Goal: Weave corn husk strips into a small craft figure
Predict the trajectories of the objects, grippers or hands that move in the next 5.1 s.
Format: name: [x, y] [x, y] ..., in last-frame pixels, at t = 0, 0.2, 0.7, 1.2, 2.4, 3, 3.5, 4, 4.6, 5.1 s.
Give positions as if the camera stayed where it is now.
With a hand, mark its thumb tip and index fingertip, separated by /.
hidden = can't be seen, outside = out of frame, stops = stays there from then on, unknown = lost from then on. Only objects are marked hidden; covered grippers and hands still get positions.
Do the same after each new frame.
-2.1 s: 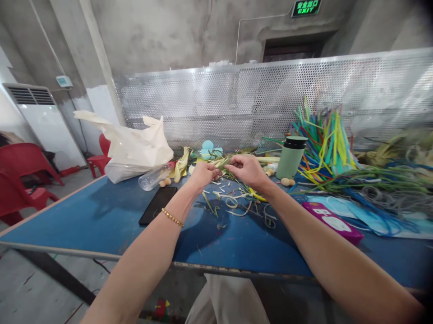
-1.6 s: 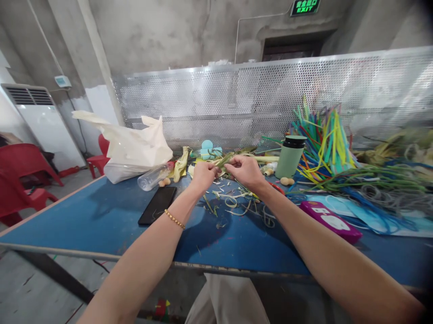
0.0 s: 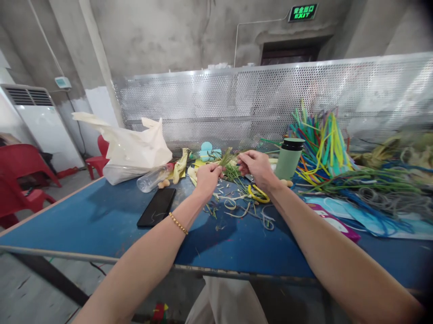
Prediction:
right hand: [239, 155]/[239, 159] [224, 161]/[229, 166] [231, 166]/[233, 165] [231, 154]/[234, 162] [230, 166]/[230, 166] [231, 164]/[230, 165] [250, 159]/[250, 164] [244, 189]/[249, 191] [250, 175]/[251, 180] [247, 183]/[250, 187]

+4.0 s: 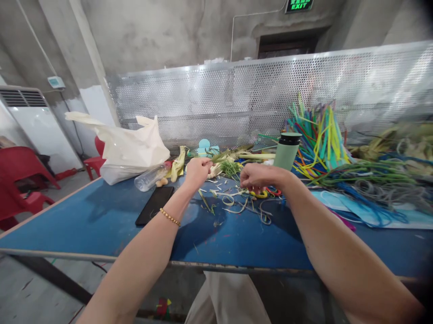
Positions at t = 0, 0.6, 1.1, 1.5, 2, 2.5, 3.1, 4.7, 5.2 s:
thin grey string: [265, 215] [265, 215] [265, 215] [264, 214] [251, 195] hidden hidden hidden hidden
left hand: [211, 163]/[214, 170] [212, 163]/[212, 172] [212, 163]/[212, 172] [212, 162]/[213, 171] [219, 161]/[220, 165] [220, 160]/[220, 163] [214, 160]/[216, 163] [218, 166]/[214, 168] [222, 174]/[222, 177]
right hand: [242, 185]/[247, 187] [248, 171]/[249, 175] [245, 179]/[248, 183] [245, 208]/[250, 206] [229, 168]/[233, 170] [221, 162]/[222, 168] [230, 165]/[228, 168] [222, 170]/[223, 177] [225, 169]/[226, 173]

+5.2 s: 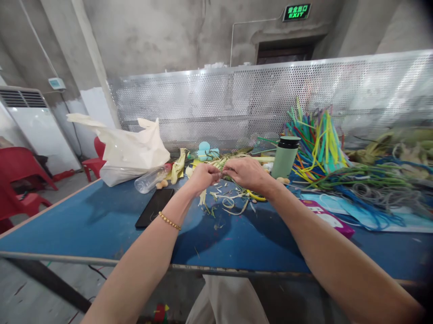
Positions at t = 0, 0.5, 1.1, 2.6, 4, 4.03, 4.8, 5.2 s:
left hand: [223, 176]/[223, 180] [218, 176]/[220, 177] [217, 176]/[218, 179] [214, 172]/[217, 177] [215, 166]/[216, 170] [215, 167]/[216, 170] [215, 179]/[218, 183] [226, 171]/[223, 176]

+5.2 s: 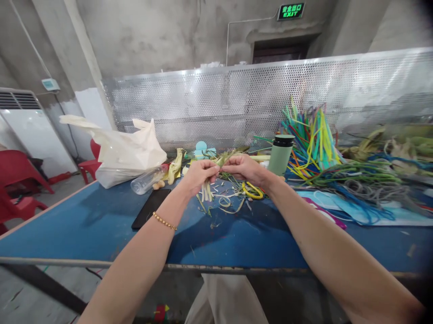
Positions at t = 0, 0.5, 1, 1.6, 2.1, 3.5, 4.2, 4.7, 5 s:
left hand: [221, 170]/[218, 175] [219, 166]/[220, 167] [220, 169]/[221, 161] [218, 169]/[219, 163] [214, 171]/[219, 165] [222, 174]/[219, 175] [219, 183]/[217, 187] [218, 179]/[218, 181] [218, 177]/[218, 180]
right hand: [221, 169]/[224, 173] [219, 161]/[224, 168] [220, 164]/[231, 167] [218, 167]/[227, 170] [218, 170]/[227, 171] [221, 169]/[222, 174] [218, 174]/[223, 179] [223, 174]/[221, 179] [223, 177]/[224, 183]

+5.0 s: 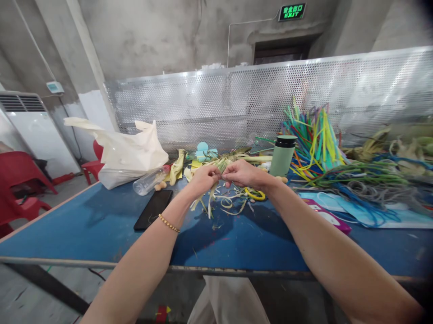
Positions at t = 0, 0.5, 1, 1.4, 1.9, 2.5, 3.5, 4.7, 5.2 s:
left hand: [220, 178]/[220, 181] [221, 177]/[220, 179] [219, 177]/[221, 177] [217, 175]/[221, 174] [219, 169]/[219, 168] [219, 167]/[218, 169] [219, 173]/[226, 166] [219, 169]/[222, 170] [215, 167]/[213, 168]
right hand: [224, 179]/[226, 185] [225, 176]/[220, 178] [224, 177]/[223, 179] [225, 175]/[224, 179] [220, 171]/[221, 168] [224, 173]/[222, 172] [224, 170]/[226, 171] [222, 174]/[223, 173] [222, 176]/[225, 177]

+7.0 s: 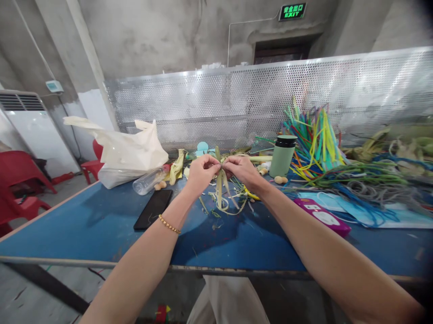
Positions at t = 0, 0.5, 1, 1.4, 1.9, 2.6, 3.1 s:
left hand: [220, 166]/[218, 167] [217, 166]/[216, 167] [215, 167]/[215, 167] [215, 167]/[216, 168] [217, 172]/[220, 172] [217, 176]/[221, 178] [217, 173]/[219, 175]
right hand: [223, 167]/[225, 171] [223, 168]/[225, 172] [225, 167]/[227, 172] [226, 168]/[227, 172] [225, 175]/[228, 179] [222, 176]/[229, 176] [222, 168]/[228, 173]

